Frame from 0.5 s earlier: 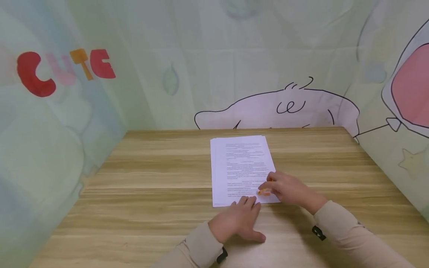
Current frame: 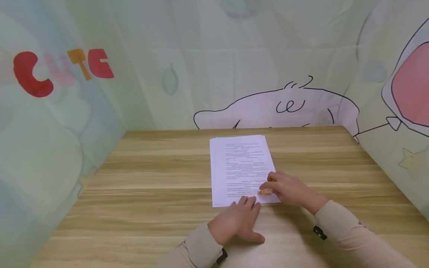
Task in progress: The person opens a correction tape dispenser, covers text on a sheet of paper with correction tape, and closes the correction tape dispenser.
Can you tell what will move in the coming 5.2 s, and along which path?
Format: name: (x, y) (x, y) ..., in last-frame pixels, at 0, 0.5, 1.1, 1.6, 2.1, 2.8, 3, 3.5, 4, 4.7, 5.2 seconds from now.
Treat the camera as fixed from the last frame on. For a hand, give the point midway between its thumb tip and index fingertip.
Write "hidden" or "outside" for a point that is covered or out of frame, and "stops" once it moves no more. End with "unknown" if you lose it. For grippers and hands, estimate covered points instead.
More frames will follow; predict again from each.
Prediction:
orange correction tape dispenser: (266, 191) (265, 193) (277, 192) (282, 190) (272, 190) (253, 192) (246, 192) (243, 194) (243, 195) (243, 194) (247, 194)
left hand: (253, 220) (253, 221) (253, 222) (253, 221) (247, 222) (226, 216) stops
right hand: (258, 189) (257, 192) (268, 192) (271, 188) (265, 186) (246, 188) (239, 188) (235, 191) (235, 193) (234, 191) (239, 193)

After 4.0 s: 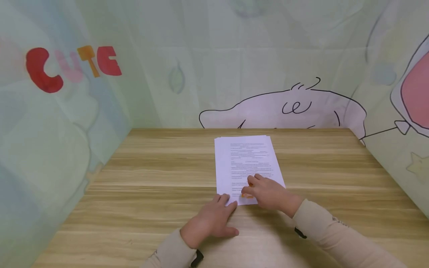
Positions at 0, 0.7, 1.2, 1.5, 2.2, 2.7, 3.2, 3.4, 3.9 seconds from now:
orange correction tape dispenser: (248, 195) (248, 194) (252, 194) (258, 194) (266, 187) (256, 187) (254, 187) (254, 188) (260, 196)
left hand: (230, 216) (231, 216) (231, 216) (231, 216) (231, 209) (245, 195) (246, 195) (244, 197) (243, 200)
right hand: (240, 193) (239, 191) (244, 193) (249, 192) (258, 184) (249, 181) (246, 182) (247, 183) (252, 195)

